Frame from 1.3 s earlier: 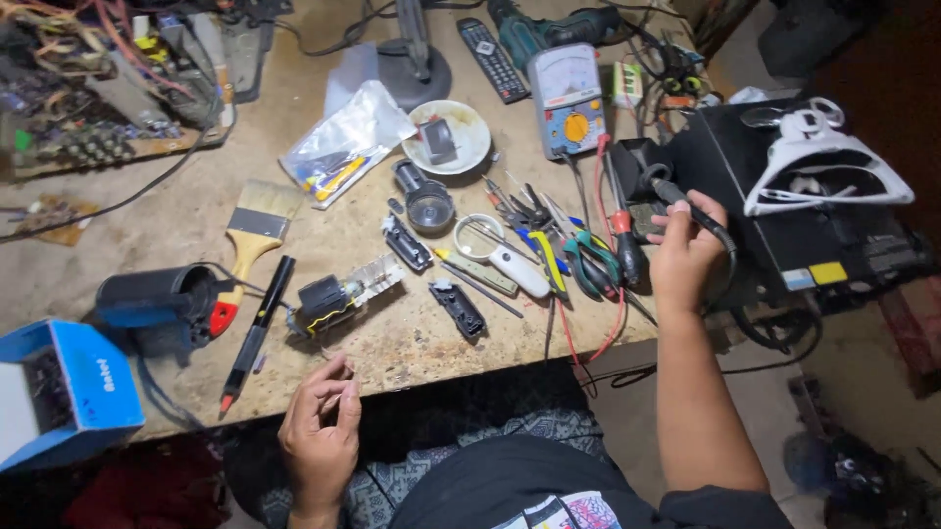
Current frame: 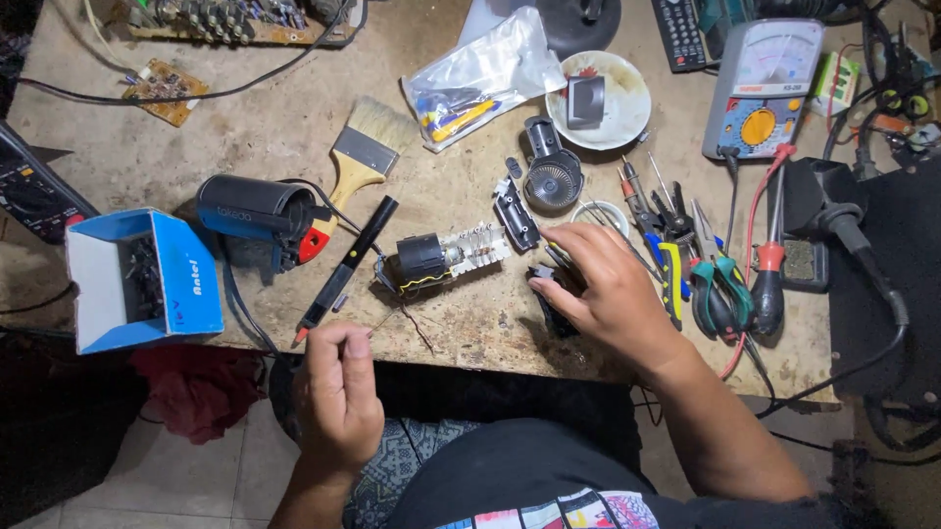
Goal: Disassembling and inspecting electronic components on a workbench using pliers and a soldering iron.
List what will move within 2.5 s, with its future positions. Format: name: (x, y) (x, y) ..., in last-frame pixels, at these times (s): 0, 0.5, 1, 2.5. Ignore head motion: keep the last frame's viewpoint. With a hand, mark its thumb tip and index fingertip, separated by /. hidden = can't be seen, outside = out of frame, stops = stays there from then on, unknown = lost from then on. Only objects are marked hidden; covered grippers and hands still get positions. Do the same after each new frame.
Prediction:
black plastic handle shell: (551, 301) (551, 301) (551, 301) (515, 280)
left hand: (356, 342)/(365, 342) (428, 292)/(393, 280) (456, 306)/(407, 301) (446, 301)/(422, 300)
right hand: (536, 285)/(544, 232) (493, 260)/(492, 221) (495, 242)/(476, 212) (509, 289)/(514, 261)

